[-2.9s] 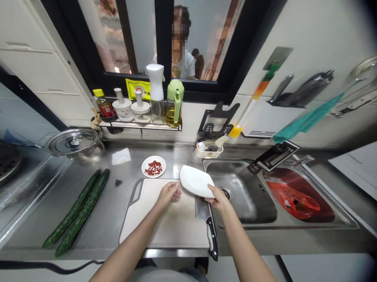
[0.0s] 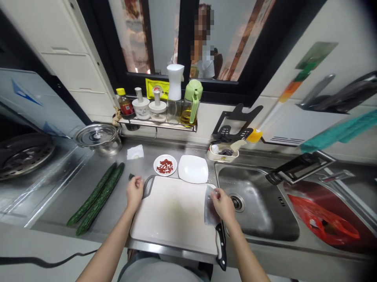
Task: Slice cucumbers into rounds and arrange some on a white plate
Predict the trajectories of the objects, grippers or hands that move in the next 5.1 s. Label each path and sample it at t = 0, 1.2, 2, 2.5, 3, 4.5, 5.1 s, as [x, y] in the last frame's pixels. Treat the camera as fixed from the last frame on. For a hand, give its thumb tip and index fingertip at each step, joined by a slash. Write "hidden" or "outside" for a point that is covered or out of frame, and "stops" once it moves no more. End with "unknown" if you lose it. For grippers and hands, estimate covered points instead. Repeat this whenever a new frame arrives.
black-handled kitchen knife: [212, 213] [212, 212] [201, 205] [176, 205] [172, 209] [171, 206] [171, 205]
small cucumber end piece: [131, 177] [155, 187] [167, 203] stops
left hand: [142, 180]/[141, 178] [154, 191]/[151, 186] [167, 206]/[168, 202] [167, 205]/[169, 204] stops
right hand: [213, 193]/[213, 192] [213, 219]/[218, 221] [205, 217]/[205, 216] [183, 218]/[184, 218] [180, 222]/[180, 222] [181, 222]/[179, 221] [180, 219]/[177, 219]

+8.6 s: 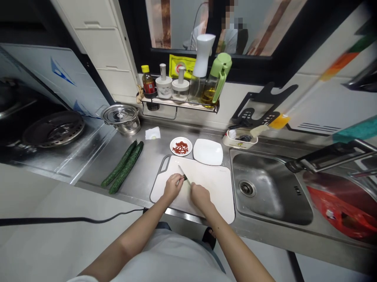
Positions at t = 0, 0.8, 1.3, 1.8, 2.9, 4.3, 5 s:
black-handled kitchen knife: [187, 180] [190, 184] [193, 188] [197, 184] [199, 189] [203, 187] [200, 176]
thin cucumber slice: hidden hidden hidden hidden [187, 170] [175, 160] [175, 160]
left hand: [182, 178]/[185, 179] [183, 179]/[185, 179] [182, 179]/[185, 178] [179, 176]/[180, 173] [186, 170]/[184, 169] [173, 159]/[173, 158] [181, 178]/[181, 178]
right hand: [195, 189]/[192, 189] [199, 194]/[196, 194] [200, 198]/[199, 198] [207, 195]/[205, 192] [212, 197]/[209, 187] [217, 197]/[213, 189] [207, 188]/[206, 190]

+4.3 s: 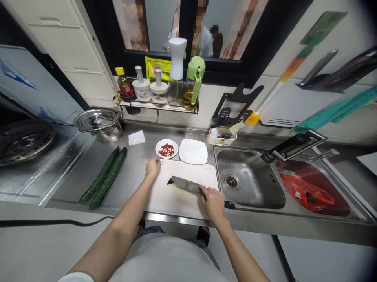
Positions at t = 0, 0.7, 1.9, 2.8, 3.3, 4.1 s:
black-handled kitchen knife: [190, 186] [186, 176] [175, 183] stops
left hand: [159, 162]/[160, 161] [167, 181]/[168, 180] [169, 183]/[171, 184] stops
right hand: [204, 194]/[200, 187] [193, 187]/[192, 189] [185, 195]/[182, 195] [182, 193]/[179, 193] [184, 195]/[180, 195] [182, 191]/[179, 191]

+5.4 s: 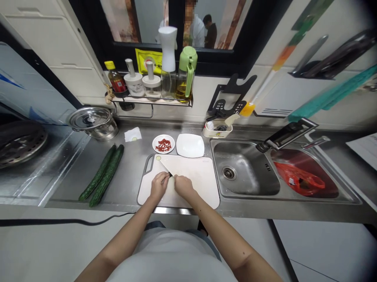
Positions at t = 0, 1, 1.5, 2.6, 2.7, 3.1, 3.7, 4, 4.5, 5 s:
black-handled kitchen knife: [169, 172] [169, 171] [177, 179] [184, 180] [184, 181] [187, 185] [190, 181] [191, 179] stops
thin cucumber slice: [176, 175] hidden hidden [183, 176] [182, 175] [180, 177] [158, 158] stops
left hand: [168, 177]/[171, 176] [168, 176]/[170, 176] [168, 176]/[170, 176] [160, 167]/[159, 165] [165, 168]/[165, 164] [179, 175]/[180, 174] [158, 159]/[157, 159] [158, 158]/[157, 157] [159, 158]/[159, 157] [159, 162]/[160, 162]
right hand: [178, 180]/[176, 180] [179, 179]/[176, 179] [186, 189]/[184, 189] [194, 192]/[194, 184] [194, 193]/[194, 181] [196, 193]/[193, 181] [199, 191]/[198, 181] [200, 190]/[199, 180] stops

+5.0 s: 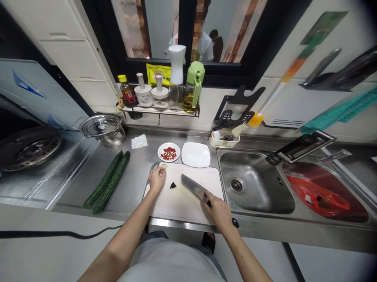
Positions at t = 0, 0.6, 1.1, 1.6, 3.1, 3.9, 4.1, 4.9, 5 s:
black-handled kitchen knife: [197, 190] [196, 188] [196, 187] [200, 185] [195, 184] [176, 188] stops
small cucumber end piece: [173, 186] [171, 183] [142, 156] [140, 150] stops
long green cucumber: [114, 183] [114, 183] [114, 183] [114, 183] [128, 188] [140, 191] stops
left hand: [163, 171]/[165, 170] [173, 186]/[173, 181] [145, 156]/[141, 153] [142, 151]/[140, 148] [139, 183]/[142, 172] [150, 192]/[158, 181] [150, 191]/[157, 182] [167, 185]/[169, 181] [167, 185]/[169, 181]
right hand: [206, 200]/[205, 192] [204, 199]/[204, 192] [203, 196]/[203, 192] [205, 197]/[207, 192] [203, 196]/[202, 193] [181, 199]/[181, 200] [179, 199]/[180, 201] stops

